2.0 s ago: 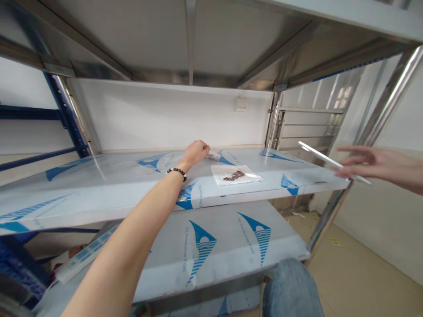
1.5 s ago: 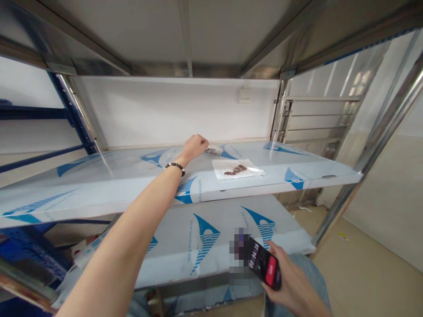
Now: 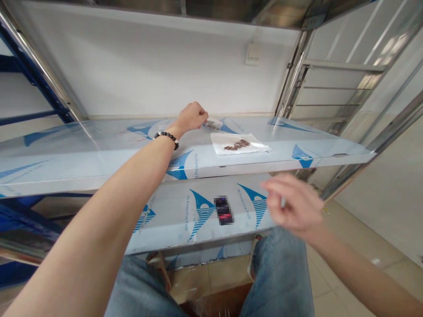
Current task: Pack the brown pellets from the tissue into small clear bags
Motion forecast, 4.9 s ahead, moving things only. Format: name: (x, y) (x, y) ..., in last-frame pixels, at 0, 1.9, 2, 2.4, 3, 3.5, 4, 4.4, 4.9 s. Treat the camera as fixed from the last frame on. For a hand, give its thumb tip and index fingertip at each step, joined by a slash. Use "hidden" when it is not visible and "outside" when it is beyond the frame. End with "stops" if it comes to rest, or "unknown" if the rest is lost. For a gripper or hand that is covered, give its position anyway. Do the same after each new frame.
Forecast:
left hand: (204, 118)/(204, 124) (177, 129)/(178, 130) (177, 128)/(179, 128) (186, 119)/(187, 120) (206, 116)/(205, 121) (207, 116)/(204, 120) (208, 115)/(205, 120) (204, 119)/(204, 122) (204, 118)/(206, 121)
right hand: (268, 191)/(255, 192) (223, 129)/(218, 119) (223, 129)/(218, 118) (219, 128)/(211, 114) (210, 123)/(208, 124) (210, 124)/(207, 124) (211, 123)/(209, 126) (213, 115)/(211, 116) (208, 120)/(201, 117)

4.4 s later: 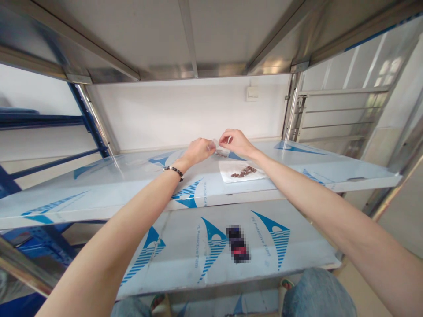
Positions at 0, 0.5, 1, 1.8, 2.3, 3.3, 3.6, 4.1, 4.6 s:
small clear zip bag: (217, 146) (213, 149) (213, 155) (211, 149) (210, 156) (214, 156) (214, 154) stops
left hand: (214, 149)/(213, 151) (213, 148)/(215, 150) (215, 154)/(216, 154) (209, 152)/(211, 150) (207, 157)/(211, 158) (215, 159)/(216, 159) (215, 159)/(220, 159) (219, 159)/(220, 157) (212, 159)/(215, 157)
right hand: (221, 146)/(220, 147) (217, 150)/(210, 148) (218, 156)/(212, 158) (215, 152)/(214, 155) (234, 179)/(232, 175) (218, 163)/(221, 160) (214, 154)/(219, 151) (215, 150)/(218, 147) (242, 173)/(239, 169)

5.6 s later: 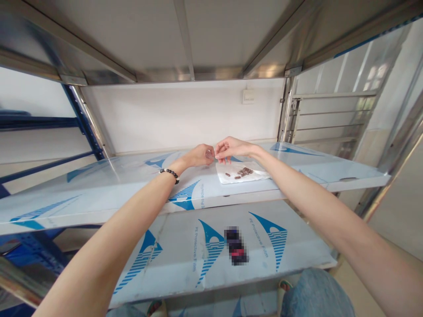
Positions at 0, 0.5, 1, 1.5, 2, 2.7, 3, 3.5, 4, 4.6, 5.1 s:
small clear zip bag: (211, 157) (212, 156) (208, 155) (207, 155) (208, 155) (207, 154) (205, 152) (205, 153) (206, 156) (205, 136) (211, 141)
brown pellet: (227, 174) (227, 174) (227, 174) (220, 163) (213, 148) hidden hidden hidden hidden hidden hidden
left hand: (214, 162)/(216, 159) (216, 162)/(219, 161) (214, 158)/(216, 159) (214, 158)/(217, 158) (219, 156)/(219, 159) (217, 155)/(218, 155) (206, 155)/(210, 155) (211, 156)/(213, 156) (216, 147)/(217, 148) (210, 128)/(211, 126) (220, 136)/(220, 136)
right hand: (216, 161)/(218, 159) (213, 155)/(216, 151) (225, 171)/(226, 167) (221, 169)/(222, 166) (212, 153)/(213, 149) (215, 148)/(217, 146) (231, 176)/(232, 171) (239, 183)/(239, 175) (224, 168)/(229, 165) (219, 119)/(226, 121) (216, 127)/(220, 128)

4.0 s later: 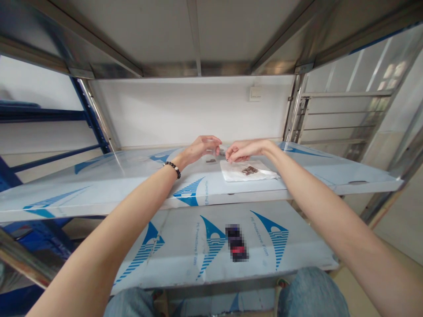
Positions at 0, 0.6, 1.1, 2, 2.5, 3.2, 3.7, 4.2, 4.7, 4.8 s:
small clear zip bag: (211, 153) (210, 133) (216, 138) (217, 139) (215, 143) (216, 144) (220, 143) stops
left hand: (221, 145)/(222, 146) (216, 125)/(216, 123) (225, 133)/(225, 133) (225, 133)/(224, 133) (225, 138)/(223, 137) (225, 138)/(224, 138) (227, 143)/(228, 140) (227, 150)/(228, 146) (223, 153)/(228, 145) (223, 153)/(228, 146)
right hand: (229, 166)/(233, 163) (225, 115)/(232, 118) (221, 124)/(226, 125) (213, 127)/(216, 129) (215, 132)/(217, 133) (213, 132)/(217, 135) (215, 126)/(221, 132) (215, 127)/(221, 132) (217, 130)/(221, 135) (217, 131)/(221, 136)

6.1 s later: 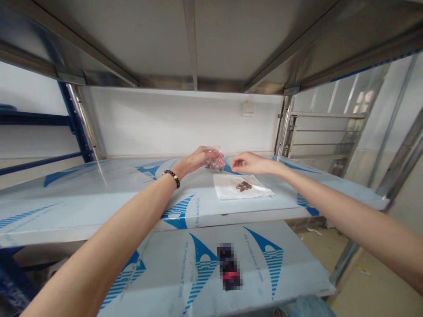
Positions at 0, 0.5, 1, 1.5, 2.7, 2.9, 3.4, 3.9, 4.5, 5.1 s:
small clear zip bag: (213, 158) (214, 159) (211, 160) (205, 161) (203, 162) (204, 164) (203, 162) (204, 162) (206, 163) (211, 156)
left hand: (223, 154)/(223, 159) (224, 158)/(223, 165) (221, 158)/(221, 155) (210, 162)/(211, 162) (212, 159)/(210, 161) (214, 159)/(212, 162) (213, 158)/(212, 160) (215, 158)/(212, 163) (218, 155)/(213, 160) (215, 148)/(217, 155)
right hand: (232, 171)/(234, 171) (236, 189)/(236, 189) (224, 144)/(226, 145) (212, 143)/(210, 143) (205, 149)/(210, 148) (206, 150)/(209, 149) (207, 149)/(208, 150) (207, 148)/(209, 149) (208, 144)/(210, 151) (213, 142)/(218, 145)

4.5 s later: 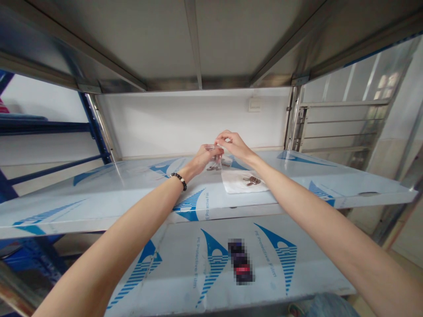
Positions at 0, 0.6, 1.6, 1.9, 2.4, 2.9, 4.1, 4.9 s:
small clear zip bag: (213, 158) (218, 152) (216, 145) (219, 148) (215, 148) stops
left hand: (225, 151)/(221, 156) (222, 144)/(224, 151) (213, 139)/(216, 142) (214, 137)/(216, 141) (212, 138)/(211, 141) (210, 137)/(211, 138) (215, 140)/(217, 142) (215, 141)/(216, 143)
right hand: (215, 140)/(217, 147) (219, 138)/(225, 141) (219, 136)/(223, 136) (221, 136)/(223, 137) (217, 137)/(220, 141) (215, 132)/(221, 141) (217, 139)/(218, 142) (215, 139)/(217, 143)

